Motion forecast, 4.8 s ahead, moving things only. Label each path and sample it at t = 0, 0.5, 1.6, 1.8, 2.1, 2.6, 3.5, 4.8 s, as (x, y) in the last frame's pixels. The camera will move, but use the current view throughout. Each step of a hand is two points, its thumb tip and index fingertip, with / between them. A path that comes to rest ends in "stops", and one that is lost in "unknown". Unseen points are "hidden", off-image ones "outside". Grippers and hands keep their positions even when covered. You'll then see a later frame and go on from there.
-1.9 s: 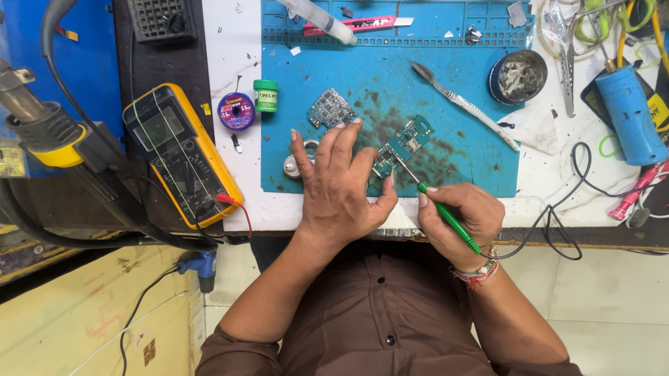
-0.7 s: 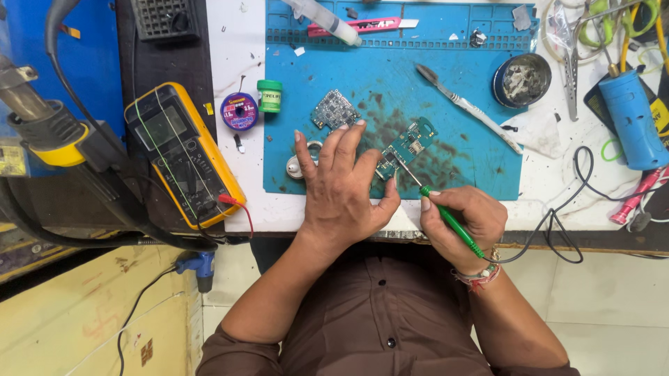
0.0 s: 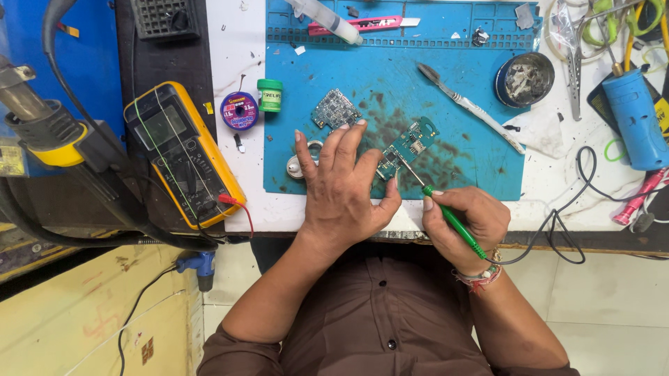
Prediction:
green soldering iron: (443, 209) (442, 210) (442, 210) (443, 212) (459, 208) outside outside (467, 200)
right hand: (428, 198)/(437, 195) (427, 199)/(436, 196) (427, 201)/(437, 196) (429, 201)/(438, 198) (449, 196)/(458, 190) outside outside (465, 197)/(467, 184)

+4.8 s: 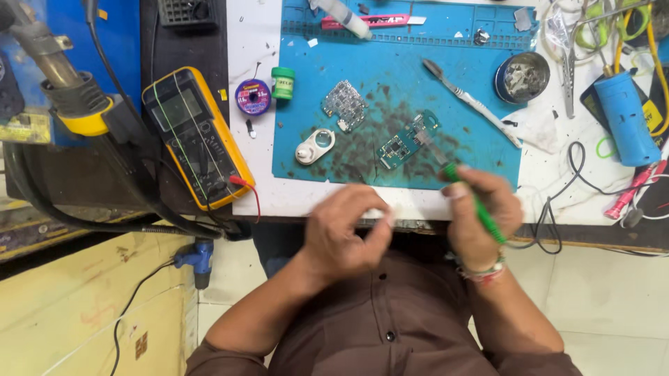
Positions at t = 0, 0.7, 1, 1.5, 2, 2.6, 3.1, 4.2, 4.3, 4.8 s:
green soldering iron: (464, 188) (424, 211) stops
left hand: (388, 220)/(385, 214) (382, 193)/(382, 175) stops
right hand: (462, 185)/(464, 173) (411, 203)/(419, 198) stops

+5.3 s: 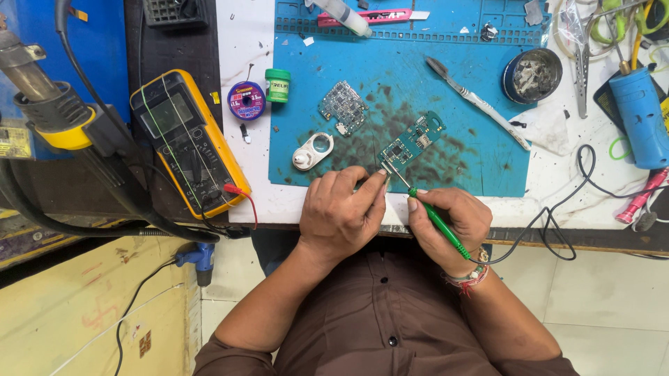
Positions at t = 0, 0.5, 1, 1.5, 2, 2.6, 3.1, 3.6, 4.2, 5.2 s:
green soldering iron: (428, 209) (427, 210) (427, 210) (427, 209) (426, 209) (431, 212) (443, 213) (432, 211) stops
right hand: (412, 199)/(422, 194) (412, 199)/(421, 195) (413, 199)/(423, 194) (412, 199)/(421, 194) (412, 199)/(422, 194) (418, 200)/(427, 198) (429, 203)/(440, 198) (419, 204)/(430, 198) stops

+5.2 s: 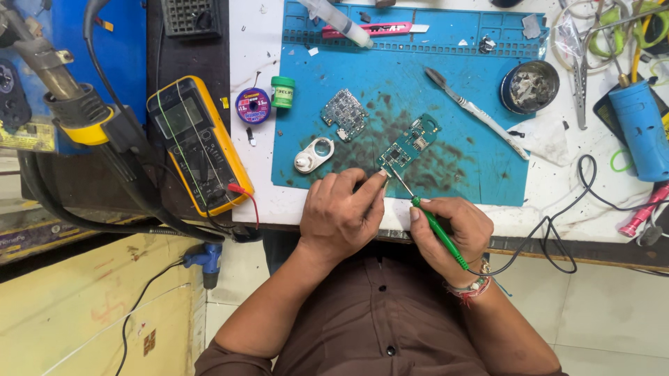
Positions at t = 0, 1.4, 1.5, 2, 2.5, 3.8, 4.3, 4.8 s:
green soldering iron: (429, 216) (429, 214) (429, 215) (426, 217) (431, 216) (444, 212) (562, 134) (552, 137)
long green circuit board: (410, 144) (410, 143) (410, 143) (408, 143) (408, 143) (393, 145) (389, 151) (389, 150)
left hand: (380, 191)/(382, 172) (381, 190)/(384, 172) (381, 190)/(384, 171) (381, 190)/(383, 171) (381, 190)/(383, 172) (388, 198)/(388, 179) (395, 208)/(398, 184) (393, 205)/(392, 185)
right hand: (415, 208)/(426, 202) (415, 208)/(427, 203) (415, 207)/(426, 202) (413, 210)/(422, 203) (416, 208)/(427, 202) (437, 208)/(447, 201) (551, 123)/(560, 120) (538, 131)/(545, 128)

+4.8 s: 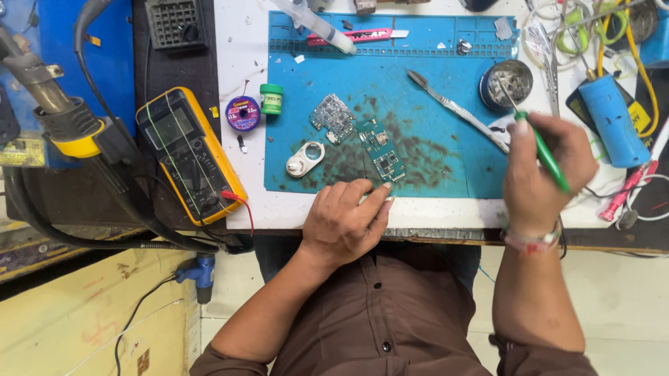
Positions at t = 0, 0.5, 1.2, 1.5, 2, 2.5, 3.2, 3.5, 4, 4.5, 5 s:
green soldering iron: (532, 133) (438, 220) stops
right hand: (519, 127)/(526, 125) (426, 212)/(436, 207) (422, 212)/(431, 209) stops

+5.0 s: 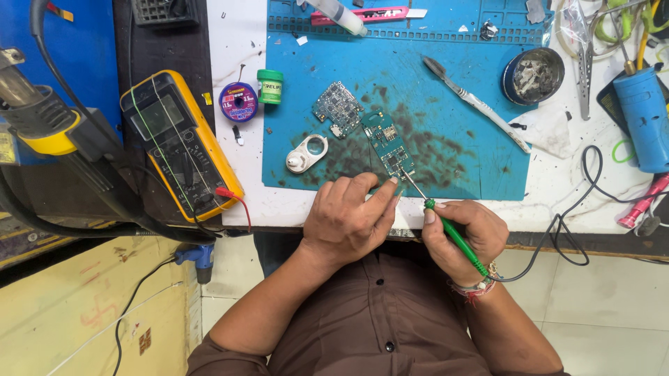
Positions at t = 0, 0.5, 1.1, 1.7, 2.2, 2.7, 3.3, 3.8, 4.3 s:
green soldering iron: (443, 219) (442, 220) (441, 219) (440, 219) (441, 219) (441, 220) (440, 220) (477, 224) (500, 229)
left hand: (394, 201)/(392, 180) (394, 201)/(391, 180) (394, 201)/(392, 180) (392, 201)/(392, 179) (393, 201)/(392, 179) (393, 201)/(392, 179) (392, 201)/(392, 179) (374, 184)/(397, 135) (385, 184)/(380, 139)
right hand: (431, 209)/(443, 209) (431, 210)/(441, 208) (429, 210)/(440, 208) (429, 209)/(439, 207) (428, 211)/(439, 208) (430, 210)/(440, 208) (429, 210)/(439, 208) (469, 216)/(483, 209) (492, 215)/(503, 217)

